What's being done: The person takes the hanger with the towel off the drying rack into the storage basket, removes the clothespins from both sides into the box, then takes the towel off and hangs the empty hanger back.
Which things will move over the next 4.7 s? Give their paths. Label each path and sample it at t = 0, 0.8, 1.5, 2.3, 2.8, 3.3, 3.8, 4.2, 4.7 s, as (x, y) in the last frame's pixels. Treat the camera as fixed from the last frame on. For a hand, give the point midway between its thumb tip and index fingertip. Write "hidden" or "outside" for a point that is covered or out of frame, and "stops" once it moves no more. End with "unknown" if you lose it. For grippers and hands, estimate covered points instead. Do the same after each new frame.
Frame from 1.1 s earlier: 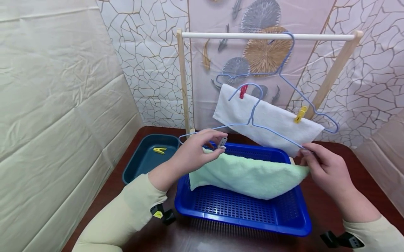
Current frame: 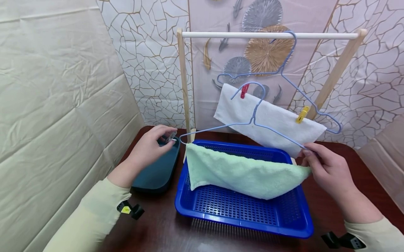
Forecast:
gray clothespin: (172, 138) (162, 149) (161, 153) (159, 157) (159, 158) (160, 158) (154, 159) stops
left hand: (180, 137) (172, 147) (169, 152) (165, 158) (166, 158) (166, 156) (164, 155) (163, 151) (172, 149)

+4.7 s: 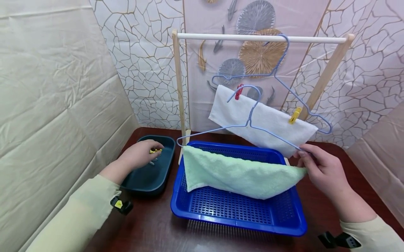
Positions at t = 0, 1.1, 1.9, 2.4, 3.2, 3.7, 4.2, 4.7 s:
blue wire hanger: (249, 126) (250, 123) (249, 121) stops
left hand: (167, 150) (183, 149) (189, 151) (192, 153) (197, 159) (201, 164) (205, 168) (208, 172)

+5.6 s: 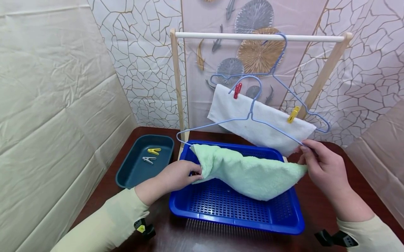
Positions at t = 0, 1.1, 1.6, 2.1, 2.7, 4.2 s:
left hand: (206, 178) (204, 174) (200, 165) (199, 155) (198, 152) (199, 167)

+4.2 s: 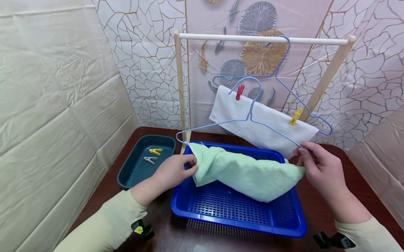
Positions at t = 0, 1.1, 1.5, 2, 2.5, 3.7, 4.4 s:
left hand: (201, 168) (202, 174) (203, 176) (204, 179) (203, 181) (202, 176) (196, 162)

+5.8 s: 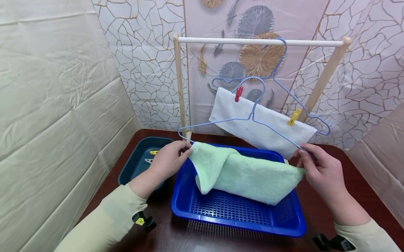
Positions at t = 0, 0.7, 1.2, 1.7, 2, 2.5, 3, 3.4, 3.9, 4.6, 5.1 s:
left hand: (196, 150) (201, 156) (205, 163) (207, 170) (208, 173) (208, 178) (207, 180) (207, 179) (204, 166) (208, 155) (210, 159)

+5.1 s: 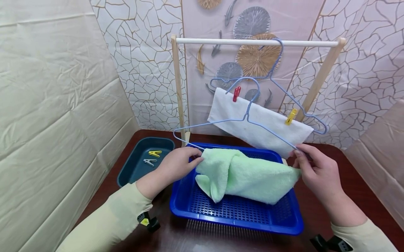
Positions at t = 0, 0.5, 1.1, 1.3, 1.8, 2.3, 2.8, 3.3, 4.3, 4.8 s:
blue wire hanger: (246, 120) (246, 121) (249, 118) (249, 118) (248, 118) (247, 119) (246, 119) (247, 118) (251, 117) (254, 116)
left hand: (208, 158) (207, 162) (206, 165) (205, 165) (205, 165) (207, 158) (207, 157) (207, 160) (206, 165) (206, 167)

